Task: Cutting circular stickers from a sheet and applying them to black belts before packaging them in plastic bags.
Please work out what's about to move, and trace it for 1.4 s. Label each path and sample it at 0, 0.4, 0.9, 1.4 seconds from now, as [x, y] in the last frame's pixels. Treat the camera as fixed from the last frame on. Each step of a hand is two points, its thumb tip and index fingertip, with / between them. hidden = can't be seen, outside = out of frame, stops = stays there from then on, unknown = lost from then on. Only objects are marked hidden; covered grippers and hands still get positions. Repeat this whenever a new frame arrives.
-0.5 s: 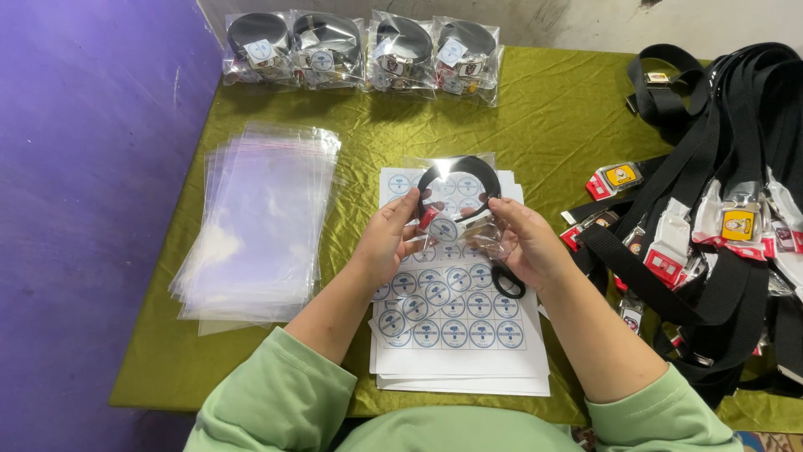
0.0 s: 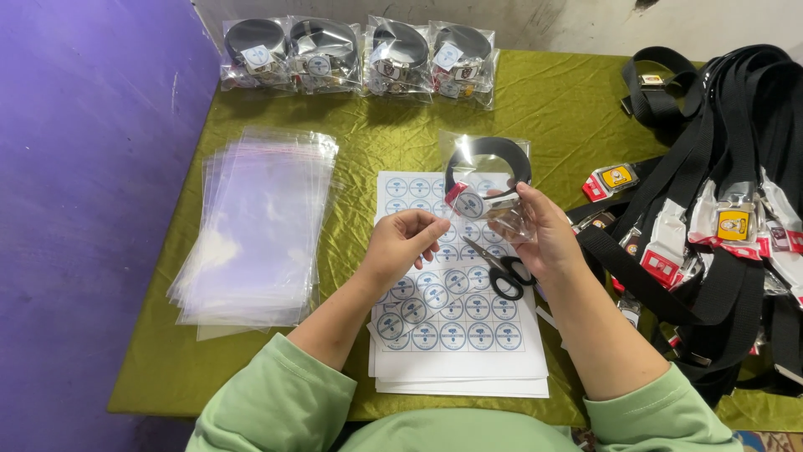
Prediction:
coiled black belt in clear plastic bag: [488, 186] [491, 183] [460, 199] [453, 199]
left hand: [447, 223]/[444, 232] [428, 207]/[430, 207] [423, 199]/[433, 192] [415, 195]/[420, 193]
right hand: [517, 185]/[507, 190] [522, 180]/[511, 182] [491, 200]/[479, 197] [492, 199]/[470, 197]

